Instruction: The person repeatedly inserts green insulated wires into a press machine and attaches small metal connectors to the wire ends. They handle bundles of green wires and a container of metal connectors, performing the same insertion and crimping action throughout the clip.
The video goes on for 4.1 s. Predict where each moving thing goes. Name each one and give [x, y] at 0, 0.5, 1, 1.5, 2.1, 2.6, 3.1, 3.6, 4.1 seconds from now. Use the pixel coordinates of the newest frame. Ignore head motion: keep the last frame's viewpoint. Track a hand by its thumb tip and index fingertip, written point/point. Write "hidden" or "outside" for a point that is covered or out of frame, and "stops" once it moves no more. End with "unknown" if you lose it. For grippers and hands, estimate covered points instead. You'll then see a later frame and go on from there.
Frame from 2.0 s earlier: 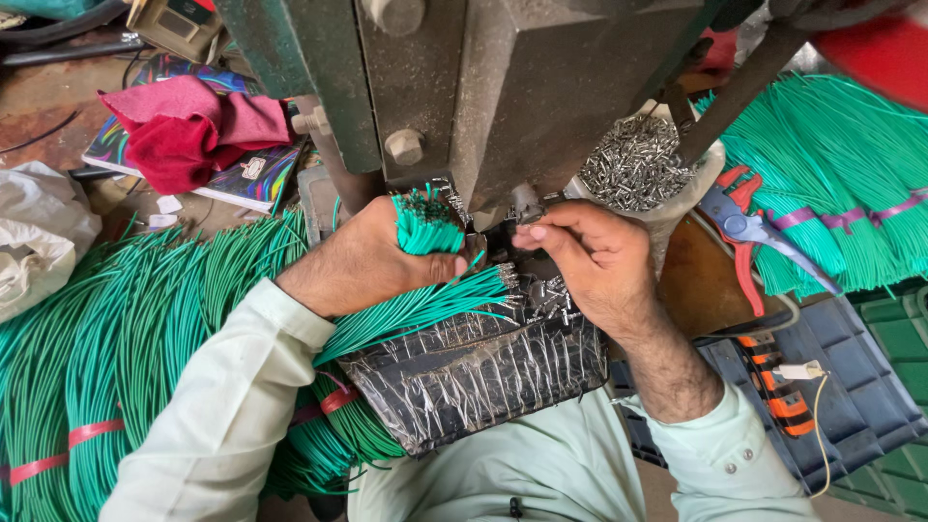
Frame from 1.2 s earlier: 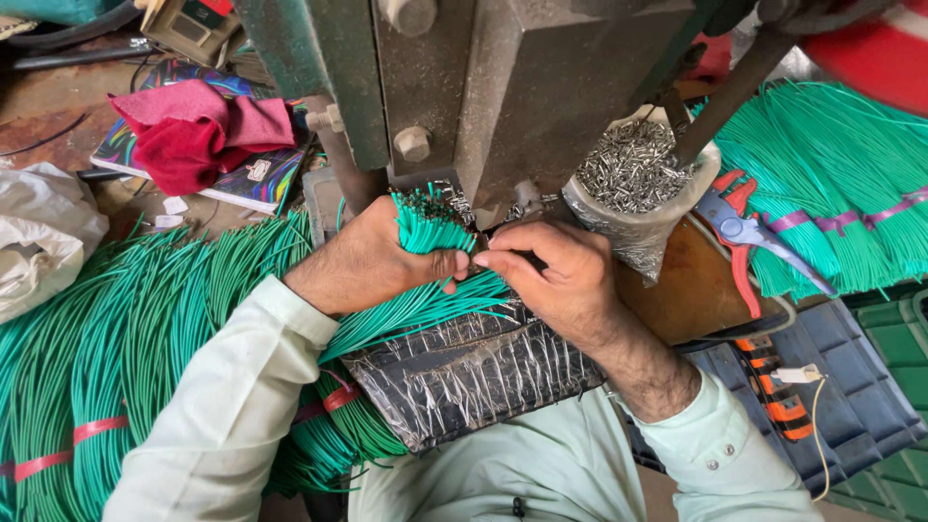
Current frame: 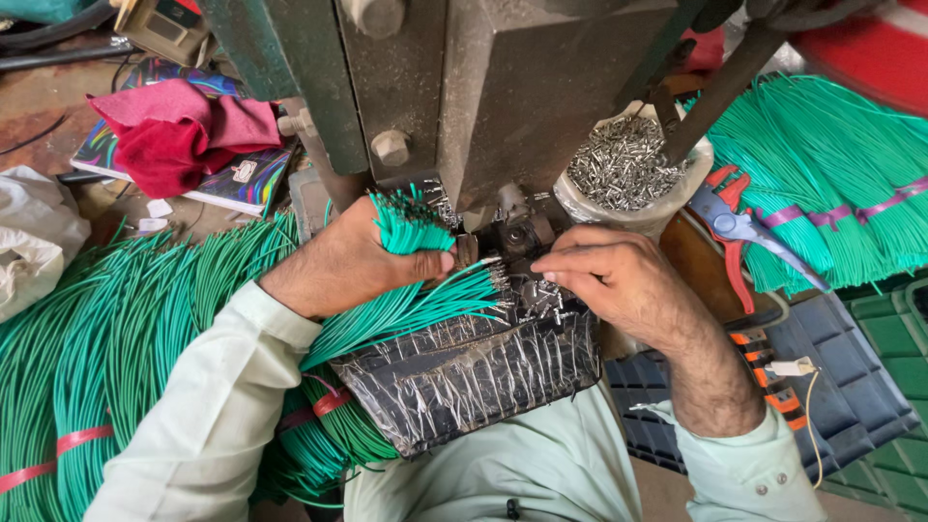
left hand: [449, 266]/[450, 243] [450, 255]/[442, 243] [446, 256]/[450, 230] [447, 251]/[447, 232] [449, 259]/[448, 254] [447, 252]/[450, 239] [444, 250]/[444, 231] [448, 252]/[446, 239] [440, 250]/[442, 215]
right hand: [547, 276]/[537, 266] [547, 238]/[538, 232] [490, 239]/[487, 233] [497, 250]/[492, 242] [537, 238]/[528, 230] [491, 240]/[495, 241] [541, 271]/[537, 258] [531, 232]/[528, 221] [487, 236]/[489, 236]

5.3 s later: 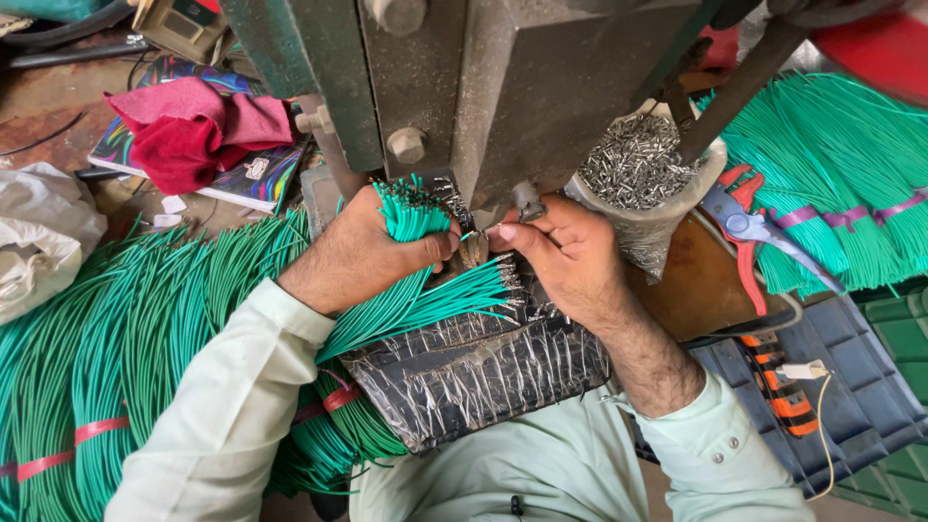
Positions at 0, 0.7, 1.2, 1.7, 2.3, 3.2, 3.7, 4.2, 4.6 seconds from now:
right hand: [505, 232]/[503, 225] [512, 255]/[503, 241] [542, 250]/[537, 234] [498, 234]/[496, 233] [546, 310]/[540, 295] [500, 237]/[496, 230] [511, 257]/[500, 241] [559, 252]/[554, 247] [505, 235]/[503, 228]

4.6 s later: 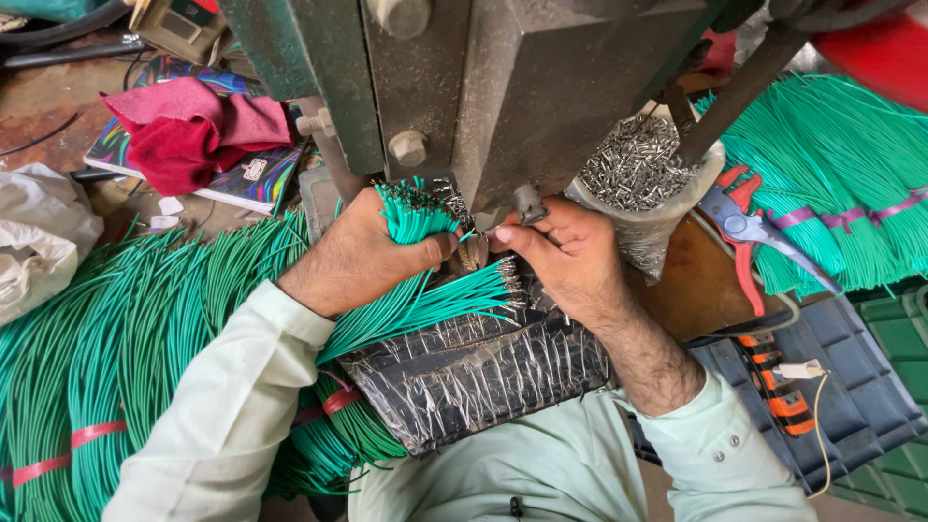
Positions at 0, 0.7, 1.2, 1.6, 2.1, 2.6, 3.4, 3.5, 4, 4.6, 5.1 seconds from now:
right hand: [503, 235]/[501, 228] [533, 263]/[525, 251] [560, 251]/[547, 238] [506, 231]/[503, 222] [495, 236]/[493, 232] [556, 277]/[550, 269] [496, 234]/[496, 229] [498, 235]/[493, 227] [550, 293]/[545, 279] [502, 235]/[497, 230] [499, 240]/[495, 234]

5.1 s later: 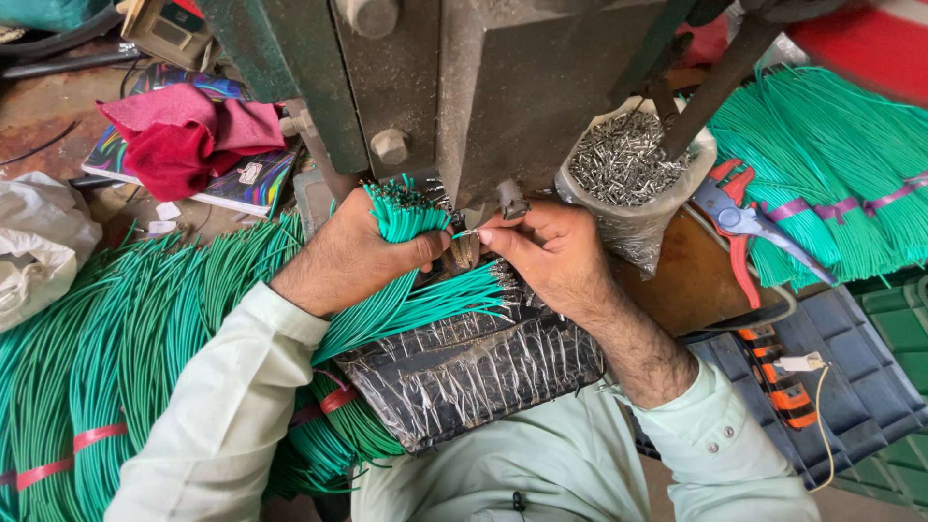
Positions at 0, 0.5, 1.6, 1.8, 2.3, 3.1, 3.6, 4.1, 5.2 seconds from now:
right hand: [491, 239]/[487, 232] [539, 276]/[534, 269] [516, 263]/[506, 256] [553, 298]/[551, 286] [516, 228]/[508, 214] [509, 262]/[500, 252] [541, 265]/[524, 252] [494, 229]/[490, 223] [535, 247]/[523, 242]

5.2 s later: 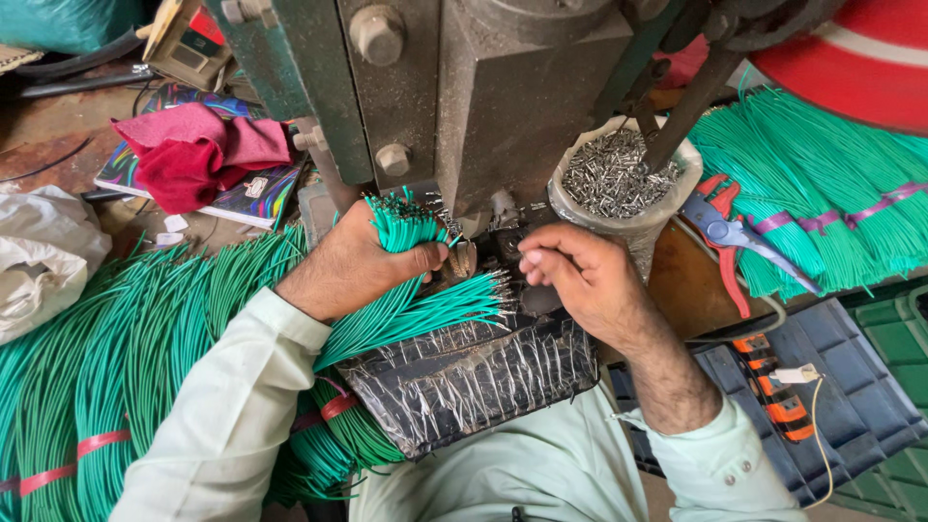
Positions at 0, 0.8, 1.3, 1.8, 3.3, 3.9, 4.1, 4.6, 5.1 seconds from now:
left hand: [445, 256]/[443, 238] [443, 252]/[447, 228] [456, 270]/[454, 256] [453, 260]/[451, 253] [449, 256]/[441, 253] [448, 259]/[447, 251] [449, 259]/[446, 254] [445, 262]/[444, 258] [442, 258]/[441, 250]
right hand: [534, 258]/[523, 253] [491, 251]/[485, 244] [610, 211]/[601, 198] [571, 296]/[560, 286] [488, 245]/[488, 241] [532, 301]/[530, 291] [537, 257]/[532, 257] [546, 276]/[534, 258] [498, 246]/[495, 236]

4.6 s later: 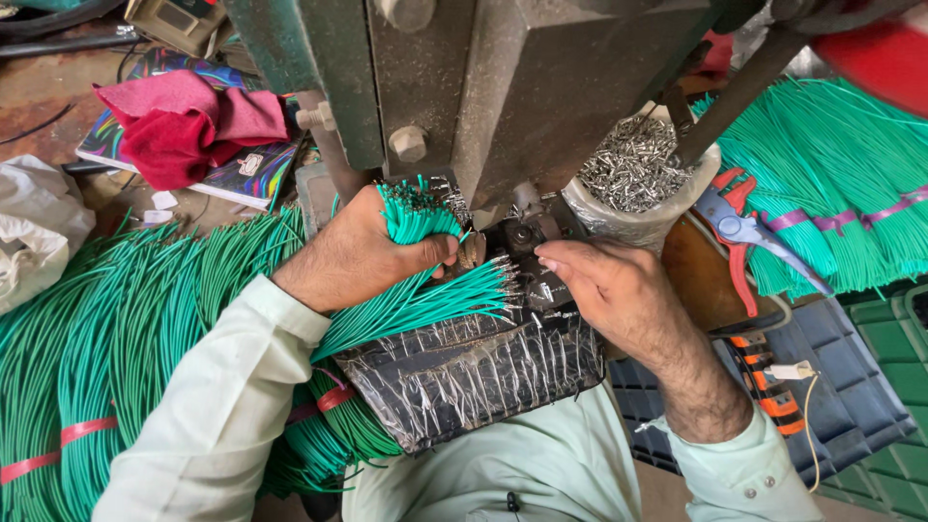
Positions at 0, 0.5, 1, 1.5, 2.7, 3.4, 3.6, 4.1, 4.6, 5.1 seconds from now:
left hand: [451, 250]/[450, 246] [449, 245]/[447, 237] [450, 242]/[444, 240] [456, 250]/[456, 237] [458, 245]/[454, 233] [464, 272]/[458, 247] [457, 263]/[460, 246] [440, 250]/[450, 234] [448, 243]/[447, 235] [452, 245]/[452, 228]
right hand: [556, 266]/[545, 247] [507, 233]/[504, 223] [497, 235]/[495, 232] [550, 273]/[543, 262] [515, 255]/[503, 241] [541, 230]/[529, 224] [505, 231]/[502, 224] [495, 234]/[495, 233] [538, 264]/[528, 250] [535, 239]/[525, 231]

